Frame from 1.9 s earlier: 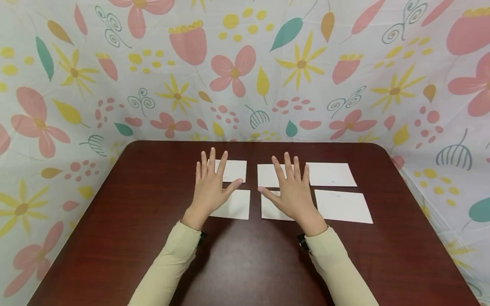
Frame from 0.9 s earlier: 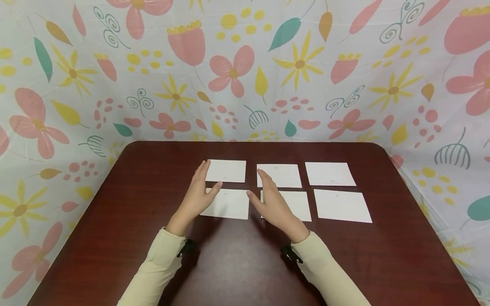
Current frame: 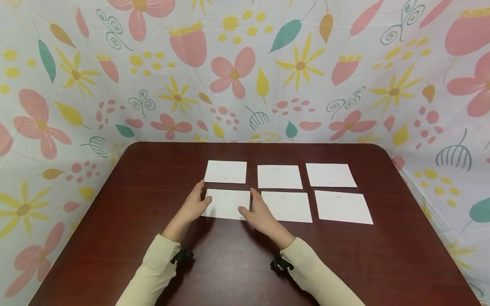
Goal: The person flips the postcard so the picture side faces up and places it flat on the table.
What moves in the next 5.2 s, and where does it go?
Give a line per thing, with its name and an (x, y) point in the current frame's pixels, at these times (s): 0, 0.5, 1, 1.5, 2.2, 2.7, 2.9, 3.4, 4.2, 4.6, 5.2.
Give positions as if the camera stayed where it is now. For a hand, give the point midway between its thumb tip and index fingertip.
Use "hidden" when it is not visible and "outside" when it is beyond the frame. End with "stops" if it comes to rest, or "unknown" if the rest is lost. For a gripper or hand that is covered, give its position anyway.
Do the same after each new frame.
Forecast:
white postcard with lines of dark text: (227, 204) (227, 204) (227, 204) (226, 200) (224, 194) (224, 190) (223, 189) (222, 185) (222, 185) (223, 189) (222, 193)
left hand: (214, 188) (216, 194) (216, 194) (212, 193) (210, 190) (209, 186) (209, 186) (206, 181) (203, 184) (205, 186) (208, 189)
right hand: (254, 197) (252, 200) (255, 201) (256, 199) (258, 195) (256, 191) (256, 190) (255, 187) (255, 184) (255, 188) (255, 190)

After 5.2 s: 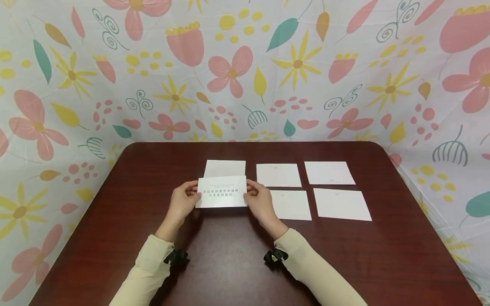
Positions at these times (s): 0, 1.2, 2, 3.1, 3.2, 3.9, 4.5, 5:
white postcard with lines of dark text: (221, 192) (221, 201) stops
left hand: (206, 189) (210, 197) (210, 191) (211, 168) (212, 168) stops
right hand: (253, 188) (253, 198) (252, 192) (252, 169) (253, 169) (252, 170) (254, 171) (256, 168)

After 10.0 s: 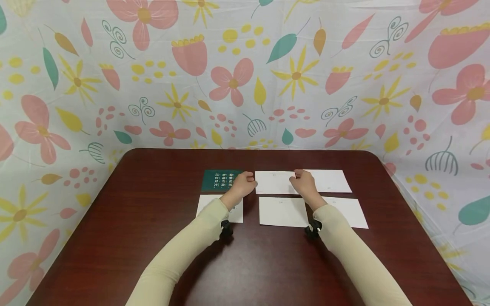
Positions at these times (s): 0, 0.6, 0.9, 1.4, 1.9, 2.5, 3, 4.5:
pink postcard with red characters and white back: (276, 182) (275, 183) (275, 182) (276, 182) (275, 180) (273, 170) (271, 171) (269, 178)
left hand: (262, 178) (263, 178) (263, 177) (263, 177) (262, 175) (259, 165) (255, 166) (258, 176)
right hand: (301, 173) (302, 177) (302, 177) (306, 178) (305, 176) (304, 165) (306, 163) (296, 175)

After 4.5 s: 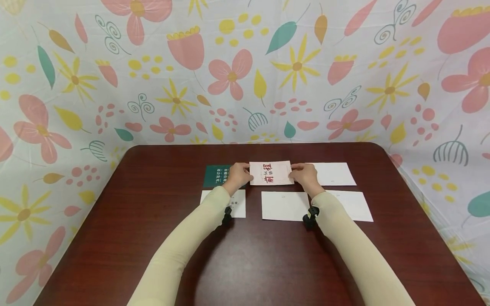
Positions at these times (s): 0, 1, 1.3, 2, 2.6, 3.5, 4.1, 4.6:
left hand: (260, 171) (258, 180) (259, 180) (262, 172) (265, 186) (271, 202) stops
right hand: (299, 170) (297, 173) (298, 174) (300, 171) (313, 182) (315, 198) (314, 196) (318, 195)

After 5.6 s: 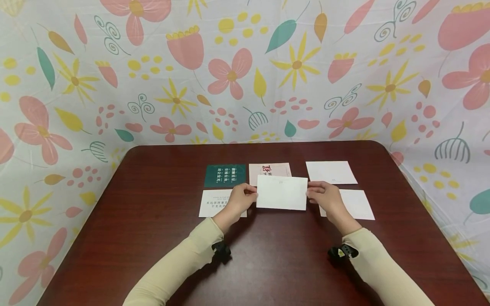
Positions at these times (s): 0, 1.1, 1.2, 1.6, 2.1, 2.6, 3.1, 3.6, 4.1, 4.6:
white postcard with large gray characters: (282, 193) (279, 198) (278, 199) (276, 202) stops
left hand: (265, 193) (263, 197) (262, 199) (263, 201) (263, 203) (262, 203) (265, 201) (284, 192) (304, 176) (312, 166)
right hand: (316, 187) (309, 189) (308, 191) (303, 199) (301, 199) (301, 199) (306, 193) (322, 185) (337, 174) (353, 166)

